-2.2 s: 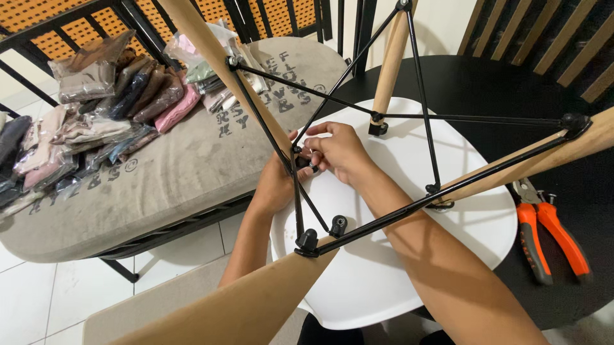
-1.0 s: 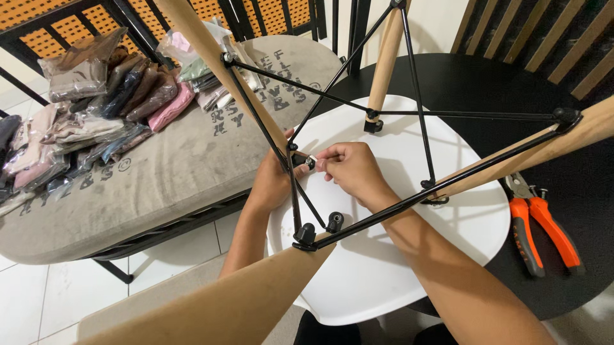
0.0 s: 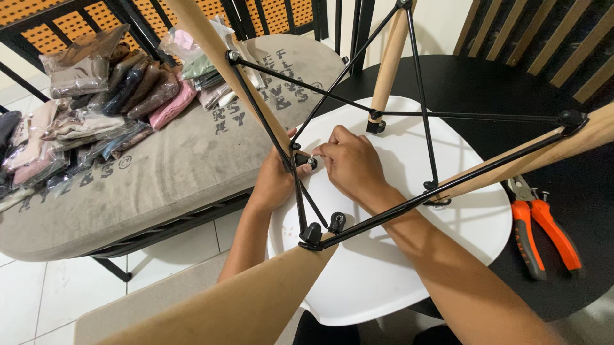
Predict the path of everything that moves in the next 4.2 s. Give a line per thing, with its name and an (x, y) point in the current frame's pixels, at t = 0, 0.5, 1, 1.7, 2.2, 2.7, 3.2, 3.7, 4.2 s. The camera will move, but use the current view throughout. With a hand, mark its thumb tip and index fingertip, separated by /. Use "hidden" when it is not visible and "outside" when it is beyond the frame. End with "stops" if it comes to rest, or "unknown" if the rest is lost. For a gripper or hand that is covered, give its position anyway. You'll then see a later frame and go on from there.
small silver hex key: (318, 155) (303, 154) (322, 140) (328, 156) (319, 154) (316, 163) (320, 157) (309, 156) (302, 147)
right hand: (324, 153)/(314, 154) (308, 158)/(304, 150) (318, 150)/(318, 129) (329, 156)/(329, 151) (321, 158)/(327, 156) (313, 170)/(322, 169) (329, 158)/(323, 155) (315, 151)/(304, 143) (307, 149)/(301, 141)

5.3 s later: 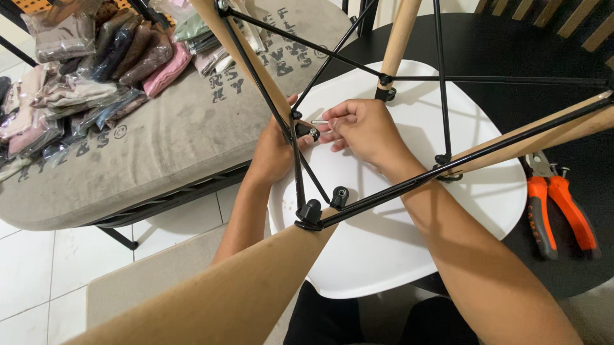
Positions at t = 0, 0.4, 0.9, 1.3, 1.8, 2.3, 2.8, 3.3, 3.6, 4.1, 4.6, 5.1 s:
small silver hex key: (320, 122) (320, 125) (321, 130) (320, 134) (321, 136) (323, 126) (308, 125) (316, 100) (323, 119) (325, 119) (320, 120) (319, 129)
right hand: (331, 119)/(325, 120) (331, 123)/(328, 123) (322, 135)/(322, 131) (321, 140)/(323, 133) (323, 140)/(325, 139) (328, 128)/(326, 127) (312, 122)/(297, 112) (319, 98)/(317, 82) (321, 107)/(324, 110) (339, 120)/(334, 120) (330, 122)/(327, 121) (323, 136)/(325, 135)

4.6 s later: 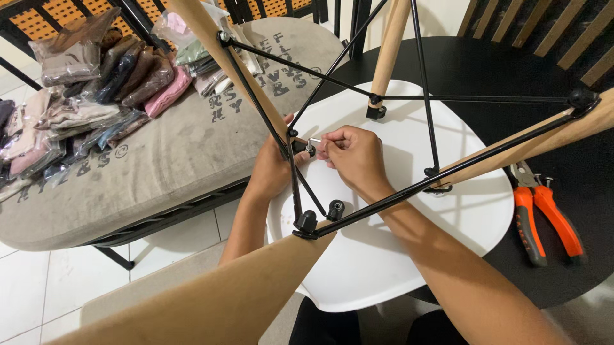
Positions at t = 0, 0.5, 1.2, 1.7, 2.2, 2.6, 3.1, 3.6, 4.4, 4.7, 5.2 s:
small silver hex key: (316, 140) (314, 149) (307, 139) (300, 140) (317, 131) (320, 144) (319, 142) (313, 144) (325, 140) (317, 138) (315, 146)
right hand: (325, 142)/(322, 141) (318, 155)/(321, 154) (316, 131)/(307, 127) (305, 145)/(295, 133) (318, 128)/(316, 122) (329, 144)/(327, 138) (319, 147)/(316, 138) (311, 149)/(312, 140) (331, 143)/(323, 135) (325, 142)/(326, 139) (317, 150)/(319, 145)

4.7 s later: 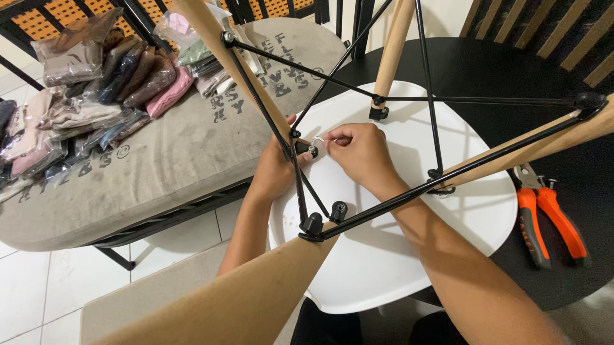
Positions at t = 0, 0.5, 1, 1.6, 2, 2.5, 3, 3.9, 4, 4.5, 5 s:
small silver hex key: (319, 139) (317, 147) (318, 151) (317, 144) (306, 137) (301, 142) (323, 135) (315, 146) (317, 151) (319, 150) (311, 139)
right hand: (327, 143)/(328, 140) (320, 151)/(321, 145) (321, 156)/(321, 155) (323, 141)/(315, 141) (314, 140)/(307, 134) (304, 138)/(299, 126) (329, 135)/(324, 128) (320, 153)/(329, 155) (319, 155)/(326, 158) (324, 151)/(317, 149) (318, 132)/(311, 130)

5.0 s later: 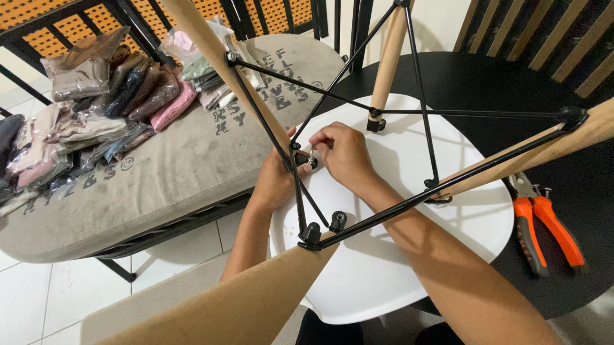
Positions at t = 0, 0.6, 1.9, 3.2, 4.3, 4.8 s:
small silver hex key: (313, 151) (301, 155) (323, 154) (322, 156) (304, 154) (326, 146)
right hand: (320, 144)/(313, 142) (310, 161)/(293, 144) (333, 155)/(329, 151) (331, 154)/(321, 154) (312, 158)/(300, 145) (329, 160)/(328, 144)

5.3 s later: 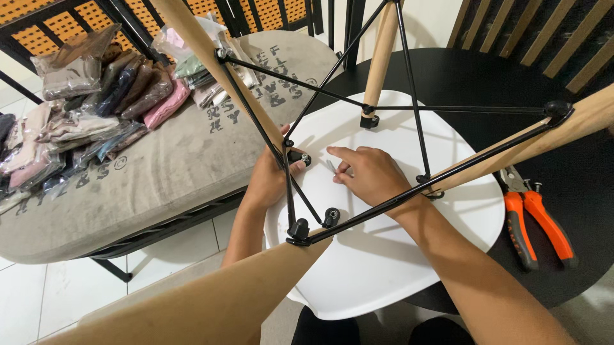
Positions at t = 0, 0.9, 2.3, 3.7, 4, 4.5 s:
small silver hex key: (332, 167) (319, 151) stops
right hand: (338, 175)/(329, 150) (305, 159)/(307, 153) (309, 159)/(304, 156) (312, 158)/(310, 150) (305, 160)/(308, 154) (313, 157)/(301, 150)

